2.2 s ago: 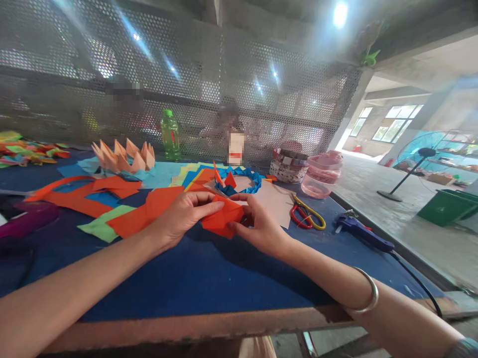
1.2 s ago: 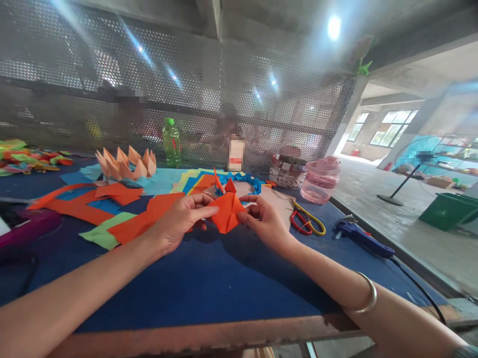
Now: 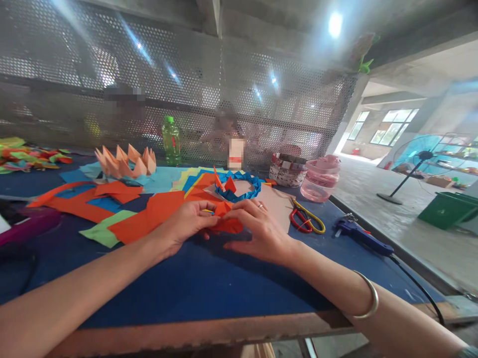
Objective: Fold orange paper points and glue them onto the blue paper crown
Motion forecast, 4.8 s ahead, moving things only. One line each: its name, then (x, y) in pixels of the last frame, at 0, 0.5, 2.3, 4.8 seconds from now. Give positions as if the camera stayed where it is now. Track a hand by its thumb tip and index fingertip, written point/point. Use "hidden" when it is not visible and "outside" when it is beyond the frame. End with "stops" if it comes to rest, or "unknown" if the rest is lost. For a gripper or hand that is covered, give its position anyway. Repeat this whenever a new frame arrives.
folded orange paper point: (226, 219) (228, 236) (230, 241) (234, 236)
left hand: (231, 219)/(224, 214) (219, 234)/(223, 227) unknown
right hand: (226, 240)/(225, 220) (241, 241)/(235, 247) (235, 244)/(241, 247) (251, 228)/(250, 225)

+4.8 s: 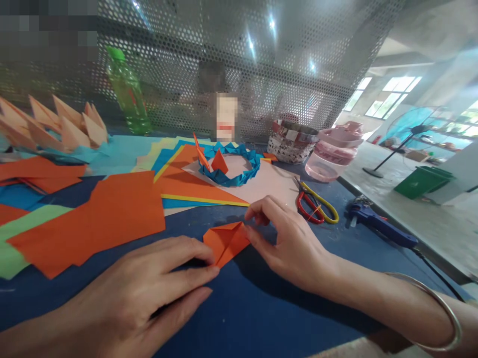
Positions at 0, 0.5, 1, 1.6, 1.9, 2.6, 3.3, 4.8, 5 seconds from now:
folded orange paper point: (226, 244) (221, 246) (222, 242) (221, 239) (220, 234) (218, 240) (218, 244) (212, 243) (211, 244)
left hand: (200, 278)/(223, 276) (199, 256)/(214, 230) (197, 257)/(213, 235) (200, 259)/(214, 236) (202, 260)/(215, 235) (204, 247)/(216, 236) (188, 259)/(210, 260) (205, 255)/(192, 269) (207, 245)/(192, 262)
right hand: (251, 228)/(248, 224) (240, 262)/(234, 266) (238, 259)/(234, 258) (237, 251)/(233, 251) (238, 246)/(228, 240) (222, 259)/(223, 249) (245, 248)/(242, 267) (237, 249)/(229, 237) (232, 249)/(228, 236)

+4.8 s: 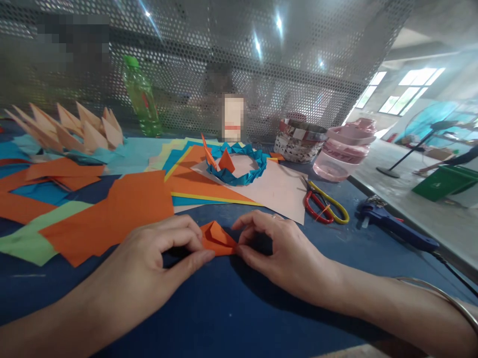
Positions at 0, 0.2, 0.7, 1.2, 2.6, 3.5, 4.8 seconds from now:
left hand: (213, 250)/(200, 264) (215, 241)/(200, 257) (214, 238)/(203, 245) (205, 255)/(227, 241) (221, 260)/(228, 254) (201, 270)/(214, 248) (201, 240)/(211, 222)
right hand: (244, 246)/(235, 234) (238, 246)/(235, 233) (240, 245)/(229, 232) (237, 246)/(229, 245) (230, 249)/(235, 227) (234, 250)/(220, 248) (248, 246)/(231, 256)

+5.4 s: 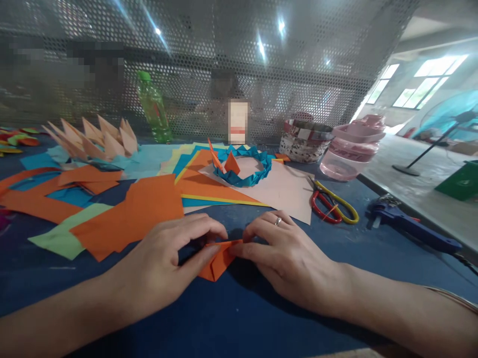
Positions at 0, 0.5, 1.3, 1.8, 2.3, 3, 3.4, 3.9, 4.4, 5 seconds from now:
folded orange paper point: (221, 259) (232, 257) (230, 264) (231, 261) (230, 259) stops
left hand: (221, 246)/(225, 242) (211, 249)/(233, 248) (211, 272)/(221, 279) (219, 273)/(227, 277) (220, 265)/(221, 277) (218, 259)/(210, 275) (220, 260)/(212, 272) (218, 258)/(213, 271) stops
right hand: (251, 248)/(231, 255) (253, 247)/(237, 250) (235, 289)/(238, 271) (241, 273)/(244, 279) (246, 265)/(246, 272) (242, 266)/(245, 274) (240, 271)/(249, 276) (251, 247)/(243, 251) (236, 268)/(243, 260) (233, 268)/(242, 261)

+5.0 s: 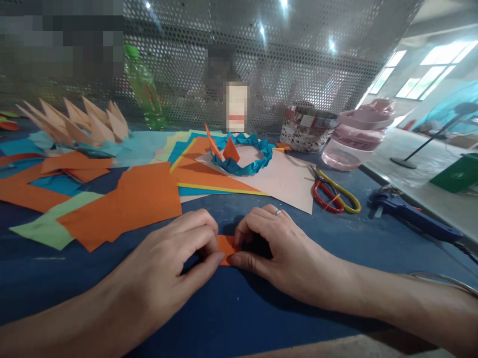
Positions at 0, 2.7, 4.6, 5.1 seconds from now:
folded orange paper point: (226, 250) (217, 245) (237, 252) (238, 248)
left hand: (217, 244)/(211, 263) (199, 268)/(216, 273) (190, 297)/(235, 276) unknown
right hand: (232, 256)/(241, 249) (243, 248)/(224, 241) (244, 251)/(252, 258) (242, 254)/(252, 260)

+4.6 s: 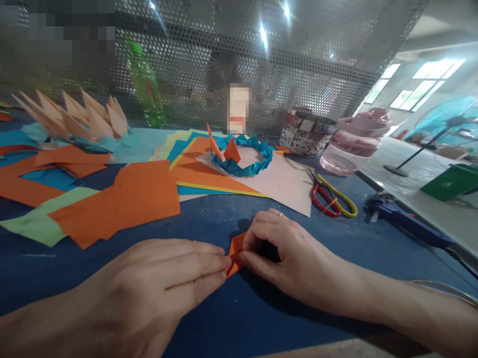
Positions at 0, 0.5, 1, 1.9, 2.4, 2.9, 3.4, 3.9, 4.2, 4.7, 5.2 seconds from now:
folded orange paper point: (235, 255) (237, 250) (239, 250) (241, 251) (242, 252) (253, 235) (248, 178) (251, 189) (246, 196) (241, 200) (235, 194)
right hand: (242, 254)/(251, 261) (240, 257)/(251, 263) (241, 256)/(251, 247) (237, 254)/(248, 239) (249, 245)/(261, 232) (268, 216)/(263, 206) (286, 179)/(274, 188) (254, 217)/(264, 232) (250, 224)/(259, 236) (248, 225)/(254, 239) (306, 180)/(291, 180)

